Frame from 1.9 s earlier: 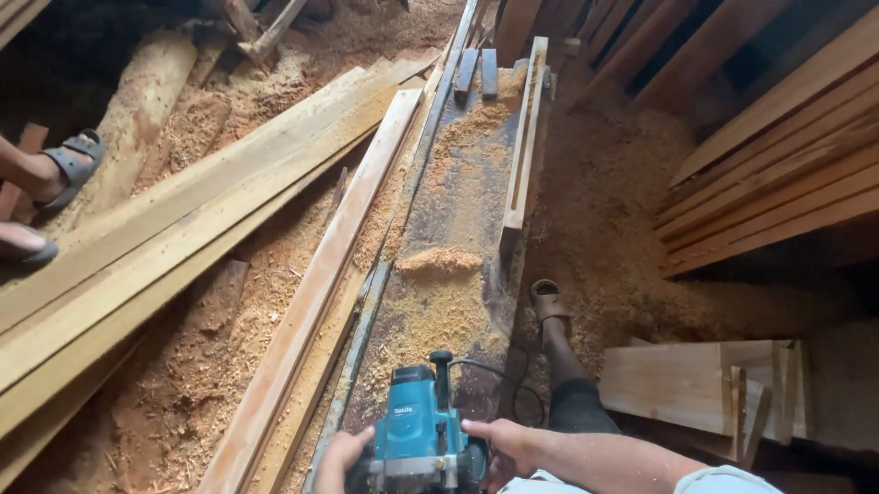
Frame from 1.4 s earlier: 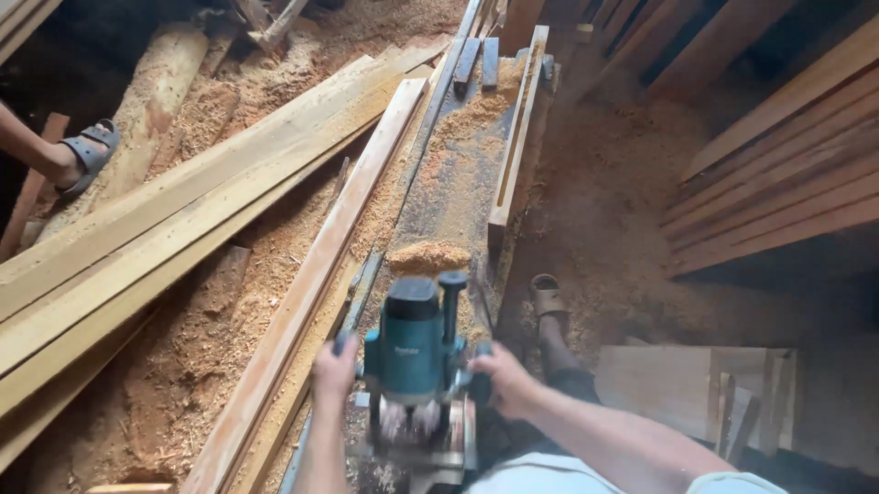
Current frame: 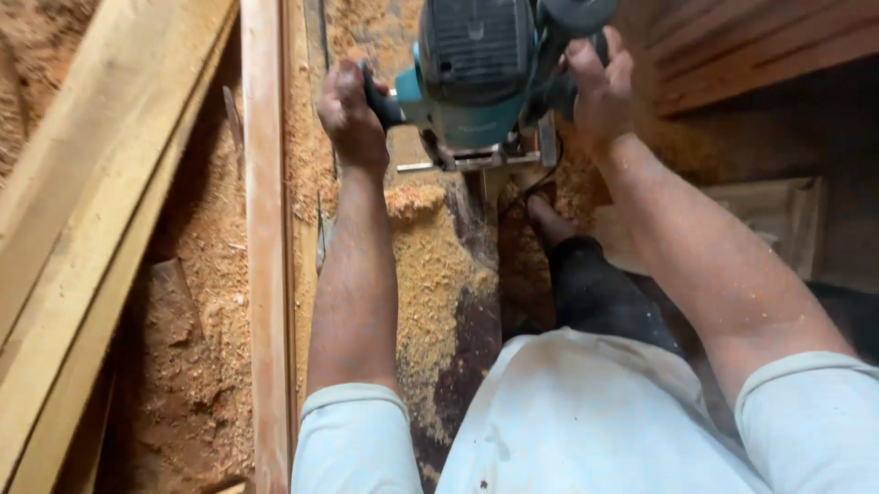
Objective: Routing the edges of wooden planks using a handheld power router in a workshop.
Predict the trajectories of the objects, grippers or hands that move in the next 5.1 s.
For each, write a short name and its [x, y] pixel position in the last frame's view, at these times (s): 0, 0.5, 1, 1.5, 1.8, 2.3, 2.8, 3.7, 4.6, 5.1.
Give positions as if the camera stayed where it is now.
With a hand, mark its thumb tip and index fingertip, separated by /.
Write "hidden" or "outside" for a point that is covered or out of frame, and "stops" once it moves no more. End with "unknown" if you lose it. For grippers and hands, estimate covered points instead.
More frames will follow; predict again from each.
teal Makita power router: [478, 85] [474, 93] [485, 73] [486, 71] [478, 45] outside outside outside outside outside
left hand: [349, 66]/[368, 77] [350, 72]/[368, 78] [349, 62]/[383, 82] [355, 61]/[383, 79] [354, 47]/[379, 65] [348, 7]/[373, 27] outside outside outside outside
right hand: [575, 45]/[573, 65] [570, 50]/[572, 53] [580, 56]/[615, 47] [571, 64]/[584, 42] [569, 25]/[567, 8] outside outside outside outside outside

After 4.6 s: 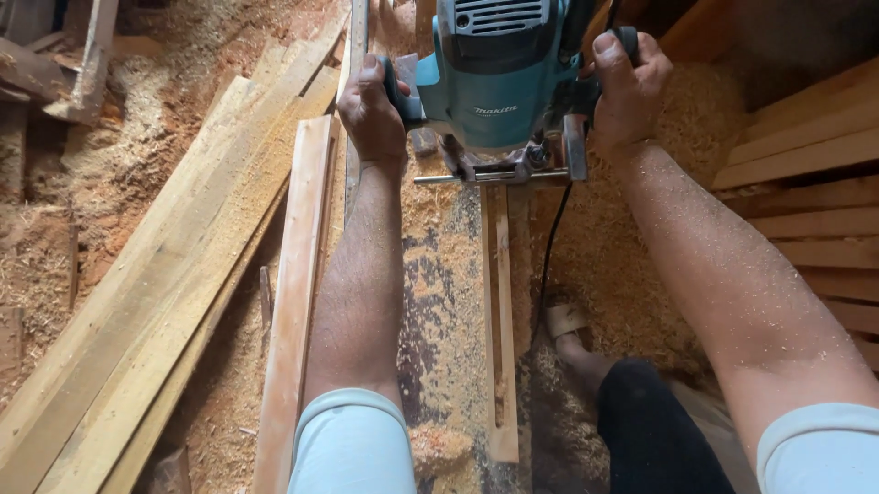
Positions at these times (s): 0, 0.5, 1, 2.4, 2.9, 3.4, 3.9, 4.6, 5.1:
teal Makita power router: [494, 75] [484, 14] [480, 3] [485, 113] [489, 240] [501, 324] [509, 428] outside [524, 457]
left hand: [369, 63]/[404, 89] [362, 7]/[395, 29] outside/[391, 20] [348, 113]/[394, 136] [345, 244]/[389, 249] [355, 331]/[393, 324] [354, 446]/[394, 432] outside outside/[395, 474]
right hand: [604, 43]/[600, 54] outside outside [604, 92]/[602, 106] [611, 216]/[605, 218] [624, 307]/[619, 303] [633, 407]/[628, 399] [637, 485]/[632, 471] [603, 427]/[622, 424]

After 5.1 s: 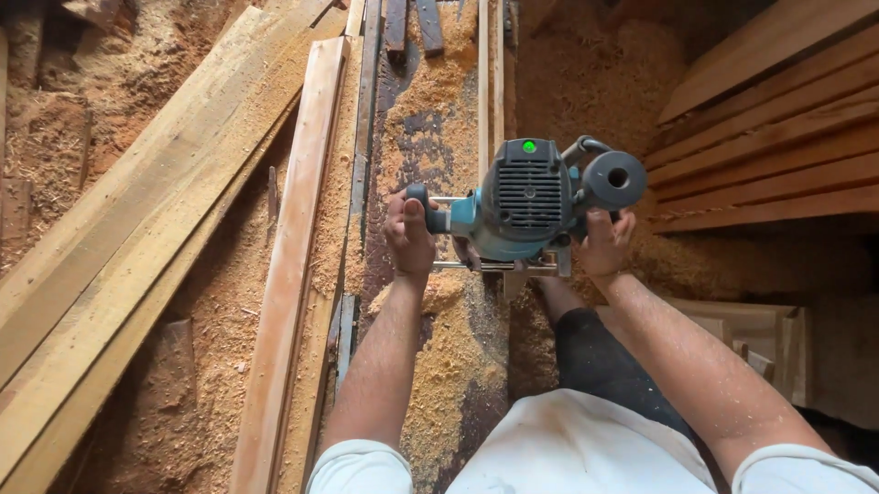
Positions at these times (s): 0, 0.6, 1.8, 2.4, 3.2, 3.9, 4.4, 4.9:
teal Makita power router: [521, 209] [517, 206] [522, 99] [516, 58] outside outside outside outside
left hand: [416, 200]/[432, 197] [413, 197]/[424, 190] [418, 93]/[431, 97] [421, 48]/[433, 59] outside outside outside outside
right hand: [574, 225]/[588, 209] [600, 212]/[591, 203] [595, 80]/[593, 102] [588, 51]/[584, 64] outside outside outside outside

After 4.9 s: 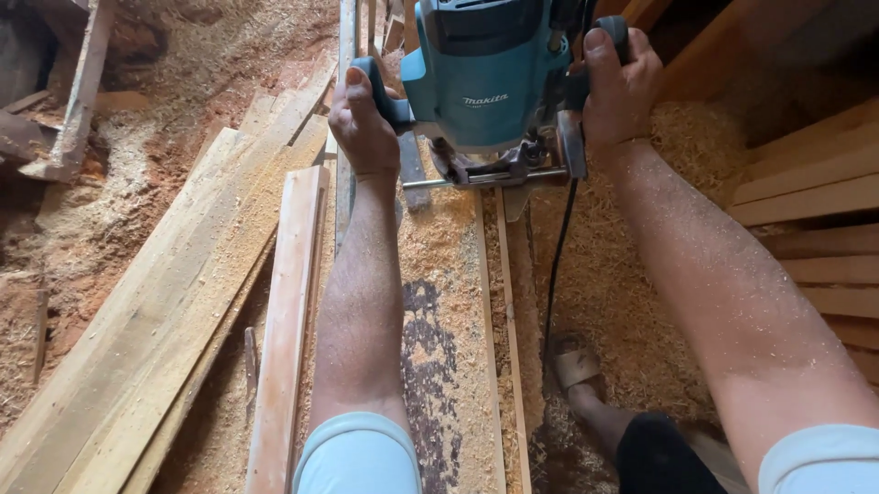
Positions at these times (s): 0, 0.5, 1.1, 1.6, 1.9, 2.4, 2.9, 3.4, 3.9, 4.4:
teal Makita power router: [483, 69] [482, 64] [533, 491] outside outside [561, 489] outside outside [536, 393] [526, 292]
left hand: [349, 74]/[391, 93] [339, 65]/[380, 86] outside/[395, 472] outside outside outside outside outside [379, 408]/[399, 385] [381, 305]/[402, 298]
right hand: [596, 38]/[595, 49] [606, 25]/[605, 37] [688, 476]/[683, 469] outside outside [664, 426]/[673, 419] outside outside [654, 373]/[648, 366] [638, 281]/[638, 282]

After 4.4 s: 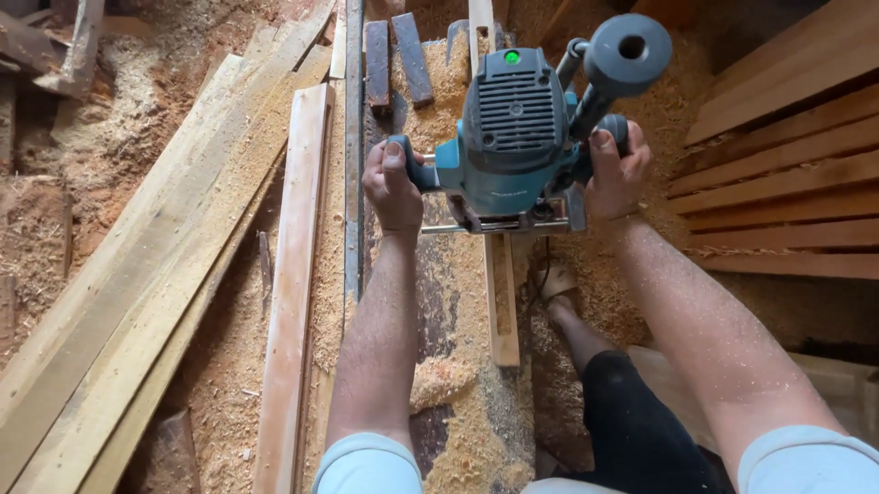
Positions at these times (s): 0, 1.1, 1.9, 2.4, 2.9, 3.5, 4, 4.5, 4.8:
teal Makita power router: [511, 143] [495, 24] outside outside outside outside [493, 38] [508, 112] [510, 156]
left hand: [393, 146]/[409, 151] [389, 13]/[416, 38] outside outside outside outside [382, 33]/[407, 56] [391, 114]/[418, 128] [388, 152]/[417, 164]
right hand: [600, 132]/[601, 140] outside/[585, 13] unknown

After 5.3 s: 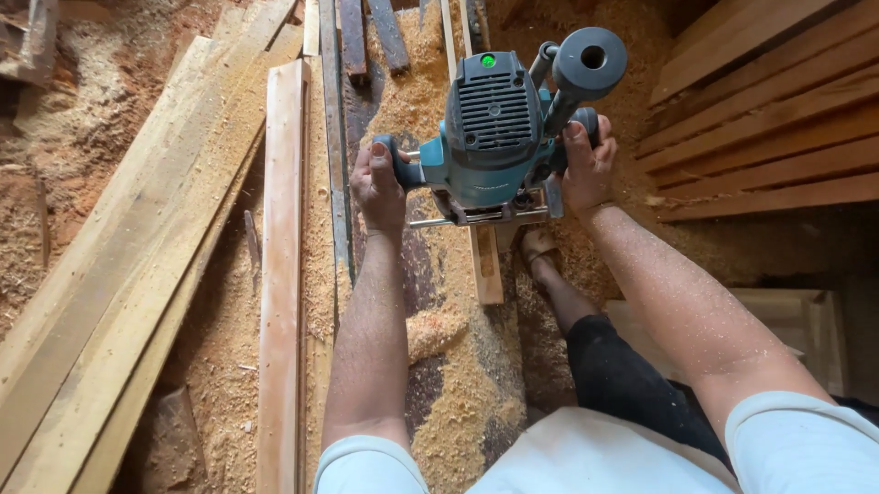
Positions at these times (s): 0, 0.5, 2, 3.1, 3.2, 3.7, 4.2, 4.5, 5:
teal Makita power router: [492, 143] [500, 182] [520, 242] [509, 256] [518, 253] [509, 242] [502, 147] [488, 80] [470, 4]
left hand: [374, 143]/[397, 154] [382, 185]/[402, 190] [382, 270]/[398, 261] [393, 265]/[408, 253] [389, 263]/[404, 249] [394, 249]/[406, 237] [388, 156]/[403, 157] [375, 86]/[392, 94] outside/[386, 2]
right hand: [587, 124]/[589, 130] [579, 158]/[592, 155] [611, 235]/[623, 210] [594, 251]/[595, 221] [595, 249]/[598, 221] [592, 229]/[593, 206] [584, 145]/[588, 118] [572, 70]/[567, 70] outside

